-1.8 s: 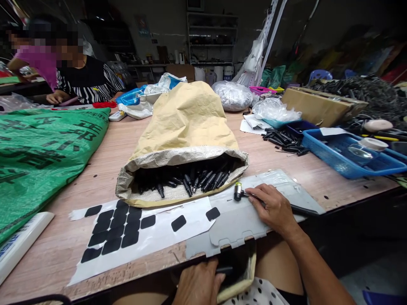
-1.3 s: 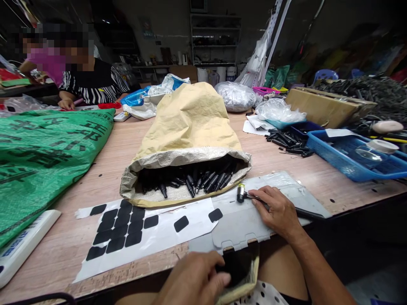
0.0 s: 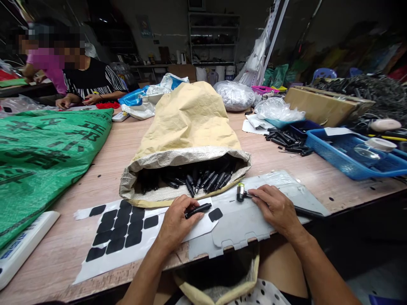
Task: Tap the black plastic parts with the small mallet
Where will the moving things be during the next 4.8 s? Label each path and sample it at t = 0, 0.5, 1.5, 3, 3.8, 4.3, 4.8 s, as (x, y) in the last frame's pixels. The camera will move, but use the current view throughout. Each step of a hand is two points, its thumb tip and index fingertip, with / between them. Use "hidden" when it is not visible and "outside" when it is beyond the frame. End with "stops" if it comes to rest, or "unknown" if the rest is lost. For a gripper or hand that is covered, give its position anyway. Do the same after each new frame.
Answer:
small mallet with black handle: (247, 195) (215, 208) (233, 200) (238, 202) stops
black plastic part: (198, 209) (197, 213) (198, 213) (205, 217) hidden hidden hidden
black plastic part: (189, 188) (189, 188) (189, 188) (189, 188) (189, 188) (188, 186) (182, 193)
left hand: (201, 213)/(199, 208) (201, 216)/(201, 212) (202, 215)/(201, 212) (202, 215)/(202, 225) (228, 298)/(228, 291) (194, 186)/(185, 194) (184, 196)/(180, 196)
right hand: (256, 197)/(249, 191) (230, 213)/(216, 203) (245, 205)/(233, 197) (248, 203)/(241, 197) stops

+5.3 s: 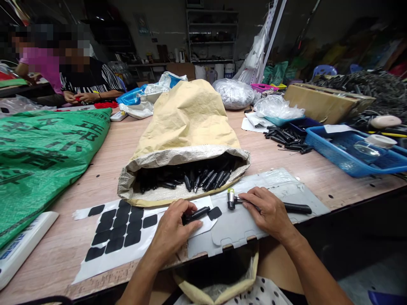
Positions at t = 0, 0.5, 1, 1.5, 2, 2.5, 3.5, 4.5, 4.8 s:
small mallet with black handle: (237, 200) (215, 204) (214, 204) (239, 199) (241, 199) (242, 200) (241, 200) (241, 199) (238, 196)
black plastic part: (196, 214) (195, 215) (196, 214) (199, 212) (199, 211) (232, 279) hidden hidden hidden
black plastic part: hidden hidden hidden hidden hidden hidden (168, 185) (198, 209) (199, 210)
left hand: (198, 219)/(196, 213) (198, 217)/(199, 213) (198, 218)/(199, 213) (197, 210)/(199, 214) (193, 205)/(188, 222) (227, 282)/(226, 283) (166, 188)/(170, 181) (202, 213)/(203, 206) (202, 212)/(204, 206)
right hand: (247, 202)/(239, 195) (229, 211)/(215, 200) (228, 215)/(211, 203) (248, 203)/(238, 195) (251, 202)/(244, 196) (251, 202)/(244, 196) (251, 202)/(244, 196) (251, 201)/(244, 196) (245, 203)/(236, 193)

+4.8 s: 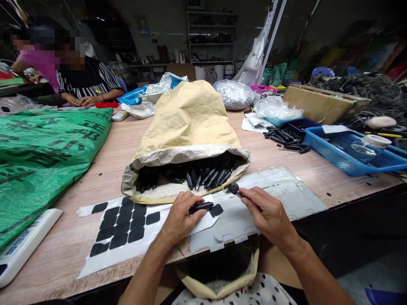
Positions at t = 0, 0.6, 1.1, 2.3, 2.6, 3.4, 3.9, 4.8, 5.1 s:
small mallet with black handle: (239, 192) (216, 194) (211, 199) (250, 190) (249, 192) (249, 192) (228, 197) (252, 189) (252, 189)
left hand: (205, 209)/(206, 203) (204, 210)/(205, 205) (203, 210)/(201, 209) (204, 209)/(206, 205) (204, 209)/(206, 206) (204, 207)/(204, 204) (202, 202)/(206, 205) (200, 198)/(200, 208) (200, 200)/(199, 211)
right hand: (247, 200)/(237, 189) (225, 202)/(215, 194) (222, 209)/(209, 199) (257, 197)/(250, 189) (258, 197)/(251, 190) (259, 198)/(251, 191) (238, 203)/(228, 194) (260, 194)/(255, 188) (260, 193)/(255, 187)

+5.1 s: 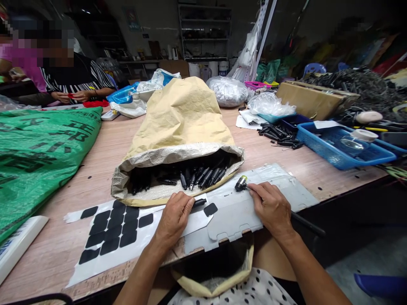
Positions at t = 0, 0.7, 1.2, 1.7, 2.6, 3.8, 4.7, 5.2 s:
small mallet with black handle: (246, 186) (246, 187) (246, 186) (246, 186) (204, 205) (244, 186) stops
black plastic part: hidden hidden (162, 181) (187, 202) (193, 209) (198, 203) (223, 268) hidden
right hand: (254, 191)/(249, 185) (254, 191)/(249, 185) (254, 191)/(249, 185) (254, 191)/(249, 185) (218, 212)/(203, 203) (252, 191)/(246, 185) stops

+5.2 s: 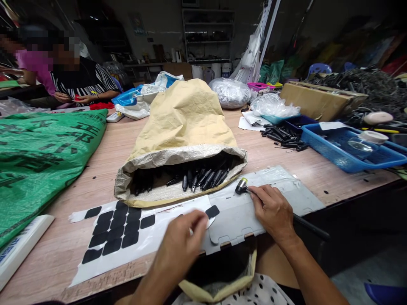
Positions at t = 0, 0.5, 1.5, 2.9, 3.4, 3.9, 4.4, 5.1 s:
small mallet with black handle: (246, 189) (246, 190) (216, 205) (245, 191) stops
black plastic part: (185, 182) (179, 183) (199, 210) (202, 206) (206, 211) hidden hidden hidden
left hand: (206, 220)/(207, 229) (181, 190)/(178, 191) (199, 215)/(202, 210) (194, 204)/(190, 220) (198, 211)/(196, 226) (213, 266)/(218, 266) (199, 217)/(199, 217) (184, 202)/(181, 201)
right hand: (255, 194)/(249, 188) (255, 194)/(249, 187) (229, 210)/(216, 200) (253, 196)/(248, 189) stops

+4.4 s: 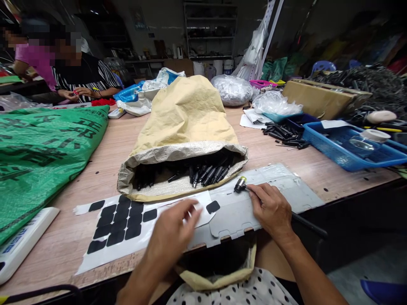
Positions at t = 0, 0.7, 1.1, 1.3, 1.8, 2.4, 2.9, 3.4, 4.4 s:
small mallet with black handle: (245, 187) (246, 187) (246, 187) (246, 187) (224, 197) (210, 198) (229, 193) (244, 186) (244, 186)
black plastic part: hidden (184, 194) (199, 206) (199, 206) (199, 206) (198, 206) (197, 206) (197, 206) (224, 265)
left hand: (201, 211)/(200, 211) (186, 197)/(183, 196) (201, 209)/(198, 205) (203, 208)/(200, 204) (202, 209)/(199, 205) (202, 210)/(199, 206) (199, 209)/(197, 204) (198, 208)/(196, 204) (218, 270)/(222, 262)
right hand: (254, 193)/(248, 185) (254, 193)/(249, 186) (254, 193)/(249, 186) (254, 193)/(249, 186) (233, 203)/(224, 194) (222, 208)/(209, 197) (238, 199)/(229, 190) (252, 190)/(247, 185) (252, 191)/(247, 185)

